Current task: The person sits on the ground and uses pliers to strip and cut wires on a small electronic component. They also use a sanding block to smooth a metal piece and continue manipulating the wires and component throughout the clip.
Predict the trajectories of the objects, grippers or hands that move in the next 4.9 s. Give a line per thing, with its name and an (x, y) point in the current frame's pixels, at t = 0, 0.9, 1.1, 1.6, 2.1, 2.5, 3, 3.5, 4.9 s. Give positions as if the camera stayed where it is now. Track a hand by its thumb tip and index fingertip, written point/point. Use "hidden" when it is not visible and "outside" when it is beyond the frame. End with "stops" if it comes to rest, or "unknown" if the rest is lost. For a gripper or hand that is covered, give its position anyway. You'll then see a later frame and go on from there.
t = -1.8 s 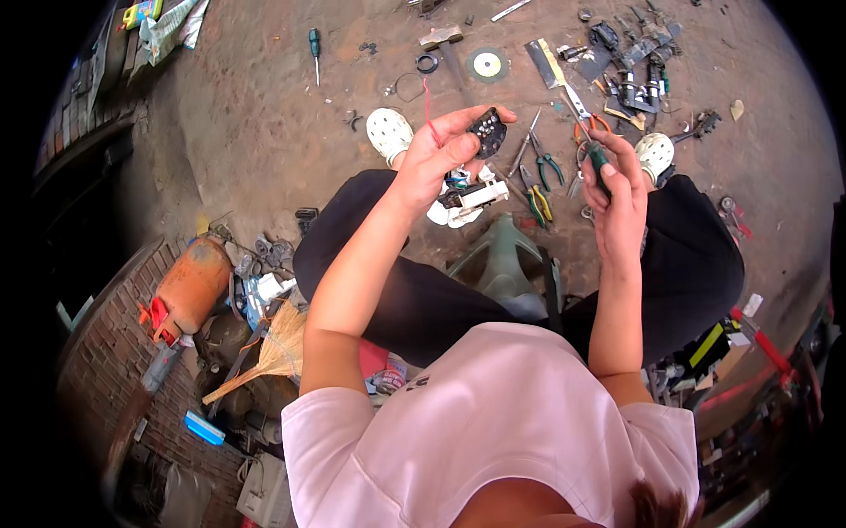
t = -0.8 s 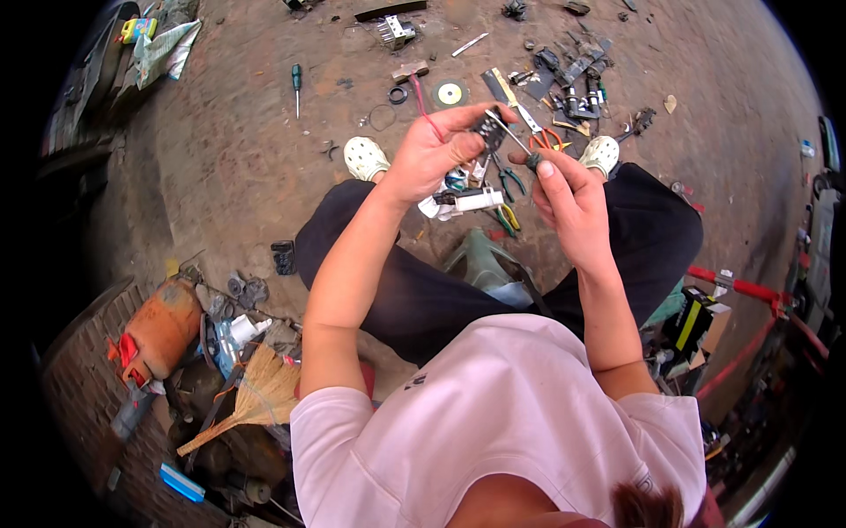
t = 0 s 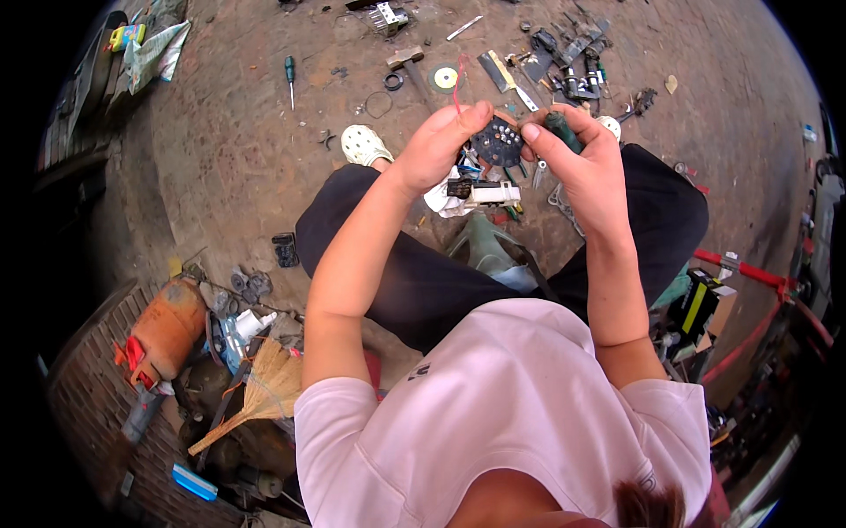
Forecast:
black switch component with wire harness: (494, 145) (481, 117) (456, 96) (461, 96) (465, 90) (461, 82) (458, 84) (461, 83) (436, 95)
green-handled screwdriver: (558, 125) (531, 108) (543, 133) (530, 159) (535, 158) (519, 143) (529, 143) (534, 145) (581, 137)
crumpled stained white tissue: (447, 201) (447, 190) (456, 185) (455, 184) (463, 179) (468, 172) (460, 175) (460, 175) (439, 129)
white rectangular plastic housing: (494, 193) (477, 181) (466, 158) (474, 158) (484, 152) (484, 145) (472, 145) (473, 145) (459, 83)
left hand: (482, 97)/(519, 131) (492, 136)/(502, 81) (436, 94)/(494, 83) (448, 98)/(494, 86) (465, 96)/(490, 80) (467, 88)/(485, 74) (443, 79)/(495, 79) (447, 79)/(495, 80) (425, 42)/(456, 56)
right hand: (527, 130)/(525, 128) (525, 113)/(514, 128) (549, 145)/(538, 129) (530, 176)/(534, 148) (534, 172)/(535, 145) (522, 159)/(526, 135) (531, 156)/(532, 129) (537, 159)/(538, 131) (582, 132)/(575, 142)

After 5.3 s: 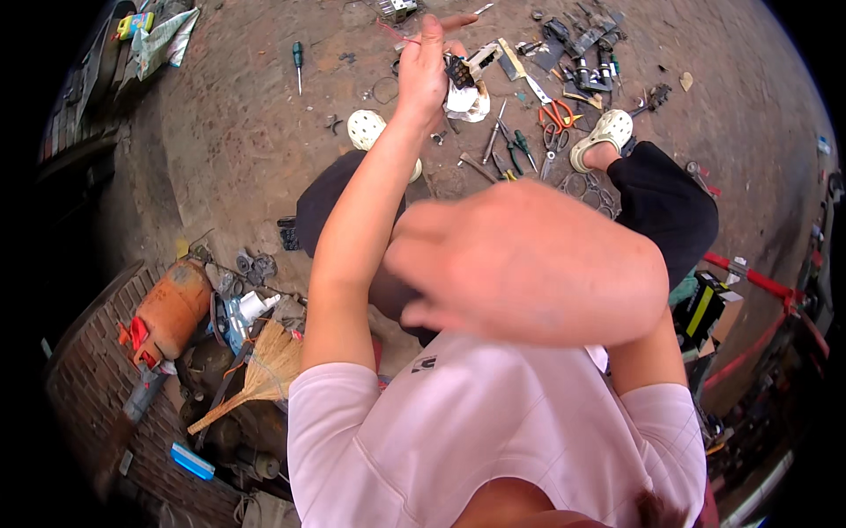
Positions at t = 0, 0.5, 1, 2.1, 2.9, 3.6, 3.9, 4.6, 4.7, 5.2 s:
black switch component with wire harness: (459, 71) (470, 75) (493, 72) (589, 40) (573, 66) (540, 63) (539, 74) (519, 98) (516, 100) (521, 128)
crumpled stained white tissue: (467, 102) (486, 91) hidden outside (516, 102) stops
white rectangular plastic housing: (484, 58) (499, 57) (527, 60) (674, 21) (620, 51) (596, 57) (587, 61) (561, 78) (557, 80) (557, 112)
left hand: (432, 17)/(473, 22) (469, 28)/(482, 16) (490, 48)/(484, 14) (424, 3)/(421, 1) (576, 97)/(570, 79) (550, 92)/(549, 67) (551, 113)/(554, 77) (535, 121)/(536, 104) (531, 123)/(538, 106) (531, 149)/(537, 132)
right hand: (442, 269)/(438, 225) (374, 390)/(380, 379) (518, 66)/(517, 60) (667, 29)/(654, 19) (612, 60)/(603, 52) (588, 62)/(579, 58) (578, 67)/(576, 65) (537, 78)/(540, 103) (533, 82)/(532, 101) (544, 111)/(545, 140)

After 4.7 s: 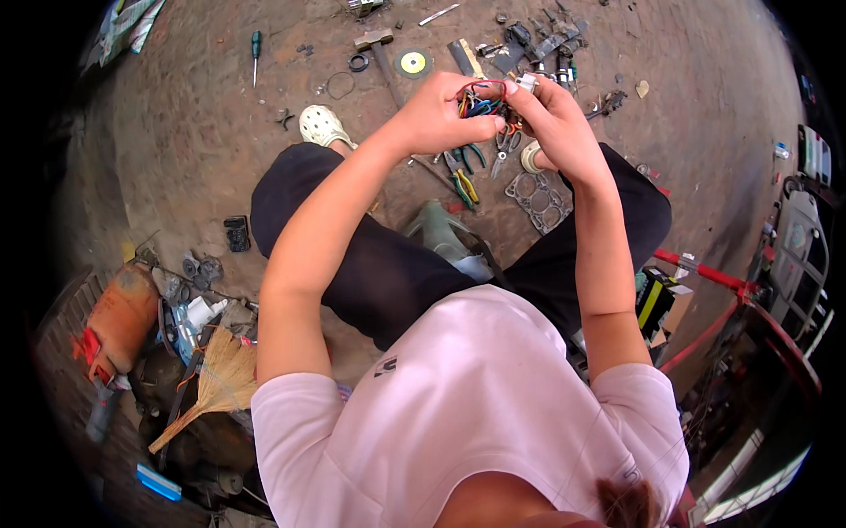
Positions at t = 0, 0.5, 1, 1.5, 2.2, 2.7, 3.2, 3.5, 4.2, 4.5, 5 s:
black switch component with wire harness: (485, 100) (490, 130) (444, 80) (441, 73) (434, 121) (436, 116) (436, 117) (433, 114) (428, 121) (424, 121) (430, 118)
green-handled screwdriver: (457, 134) (457, 134) (457, 134) (461, 129) (470, 114) (453, 104) (444, 106) (443, 105) (461, 123) hidden hidden
white rectangular plastic housing: (526, 83) (523, 115) (453, 77) (453, 60) (437, 110) (437, 107) (438, 107) (435, 107) (459, 86) stops
left hand: (499, 124)/(506, 107) (496, 149)/(501, 133) (457, 102)/(438, 109) (454, 103)/(437, 106) (445, 128)/(433, 131) (448, 125)/(432, 127) (447, 127)/(433, 128) (446, 121)/(434, 127) (442, 126)/(439, 130) (438, 126)/(435, 130) (443, 124)/(431, 126)
right hand: (506, 84)/(500, 102) (512, 113)/(509, 141) (468, 160)/(474, 161) (452, 164)/(456, 159) (470, 132)/(473, 129) (455, 122)/(460, 120) (443, 119)/(453, 121) (441, 114)/(451, 114) (464, 128)/(470, 129) (438, 109)/(447, 106) (476, 89)/(468, 92)

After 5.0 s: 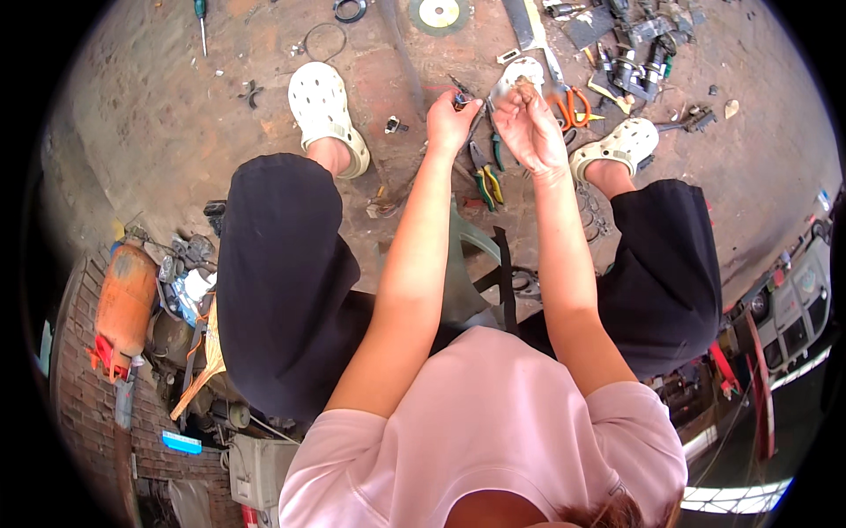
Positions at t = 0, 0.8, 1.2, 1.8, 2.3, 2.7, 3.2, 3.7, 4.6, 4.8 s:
crumpled stained white tissue: (521, 77) (517, 87) (564, 134) (518, 217) (516, 186) stops
gray and yellow sandpaper strip: (525, 22) (525, 22) (525, 22) (525, 22) (525, 22) (528, 14) (672, 164) outside outside outside
small metal contact piece: (521, 86) (566, 143) (575, 142) (537, 184) (553, 164) (590, 151) (665, 191) (579, 480) outside outside
left hand: (476, 103)/(459, 98) (505, 78)/(491, 74) (559, 121)/(557, 121) (521, 181)/(522, 178) (491, 111)/(485, 106) (513, 28)/(493, 26) (598, 138)/(577, 94) (548, 471)/(564, 457) (527, 512)/(539, 510) (525, 513)/(535, 511)
right hand: (539, 99)/(524, 96) (573, 147)/(568, 144) (580, 148)/(576, 141) (540, 187)/(536, 184) (554, 168)/(551, 165) (596, 160)/(587, 149) (659, 206)/(666, 191) (577, 473)/(588, 484) (557, 526)/outside (555, 525)/outside

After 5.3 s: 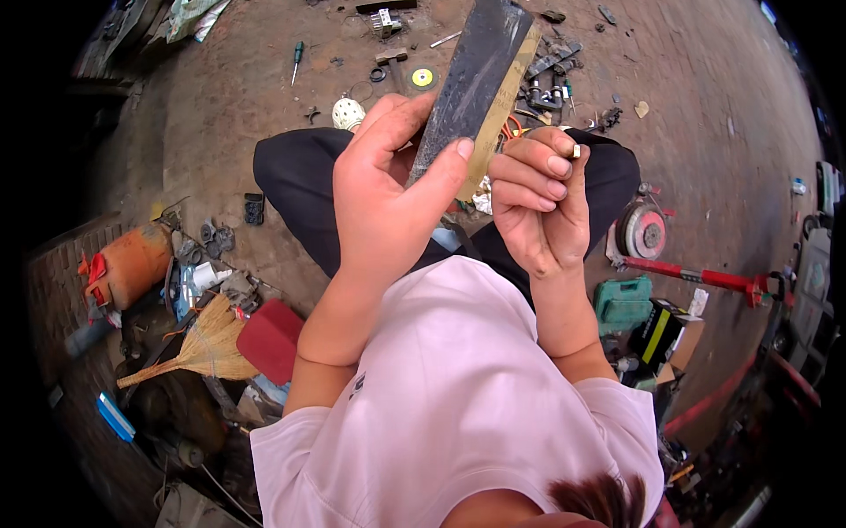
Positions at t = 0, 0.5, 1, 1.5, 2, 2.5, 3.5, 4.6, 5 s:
gray and yellow sandpaper strip: (476, 95) (482, 99) (452, 95) (387, 27) (385, 6) (391, 7) (377, 16) (403, 14) (413, 15)
small metal contact piece: (576, 150) (595, 157) (561, 131) (483, 35) hidden hidden hidden hidden hidden
rusty rectangular metal plate: (386, 5) (386, 5) (386, 5) (386, 5) (386, 5) (386, 5) (402, 12) (437, 24) (441, 22)
left hand: (461, 149)/(451, 101) (463, 159)/(450, 99) (442, 142)/(433, 100) (384, 61)/(377, 50) (376, 53)/(383, 36) (374, 42)/(383, 25) (362, 50)/(371, 33) (382, 47)/(395, 30) (387, 50)/(400, 32)
right hand: (589, 141)/(570, 148) (599, 150)/(592, 152) (567, 138)/(551, 131) (486, 35)/(486, 35) (420, 5)/(426, 3) outside (433, 31)/(441, 5) (426, 57)/(430, 57) (468, 31)/(479, 30)

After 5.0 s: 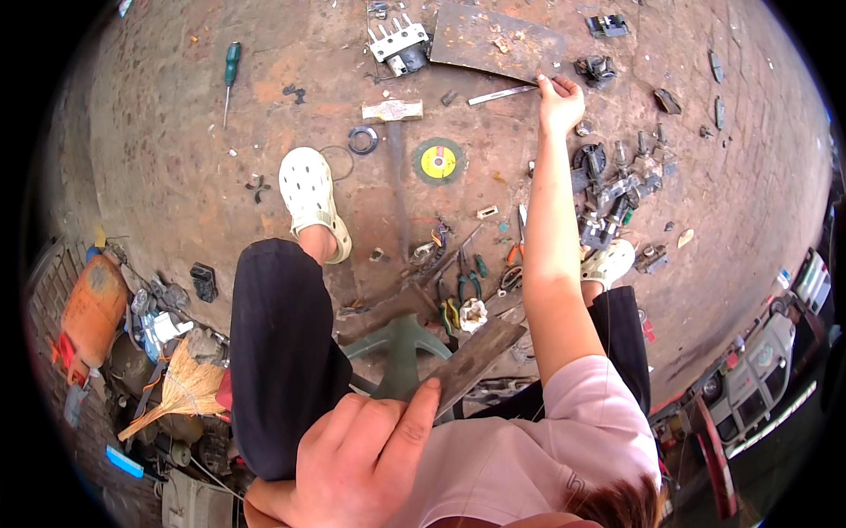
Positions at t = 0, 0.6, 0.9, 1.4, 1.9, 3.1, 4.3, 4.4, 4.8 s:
black switch component with wire harness: (426, 261) (426, 261) (426, 261) (426, 261) (426, 261) (426, 261) (427, 223) (426, 221) (419, 229)
gray and yellow sandpaper strip: (473, 359) (470, 356) (452, 362) (438, 323) (474, 326) (473, 272) (465, 350) (466, 347) (466, 335)
left hand: (398, 421)/(428, 392) (404, 430)/(435, 394) (393, 422)/(416, 389) (389, 390)/(409, 346) (420, 396)/(445, 353) (436, 279)/(447, 228) (449, 247)/(427, 239) (448, 246)/(426, 239) (430, 245)/(419, 243)
right hand: (538, 77)/(554, 79) (534, 76)/(550, 65) (550, 98)/(558, 91) (630, 85)/(642, 74) (623, 106)/(617, 112) (466, 325)/(463, 321) (478, 345)/(478, 333) (479, 345)/(479, 333) (480, 330)/(478, 320)

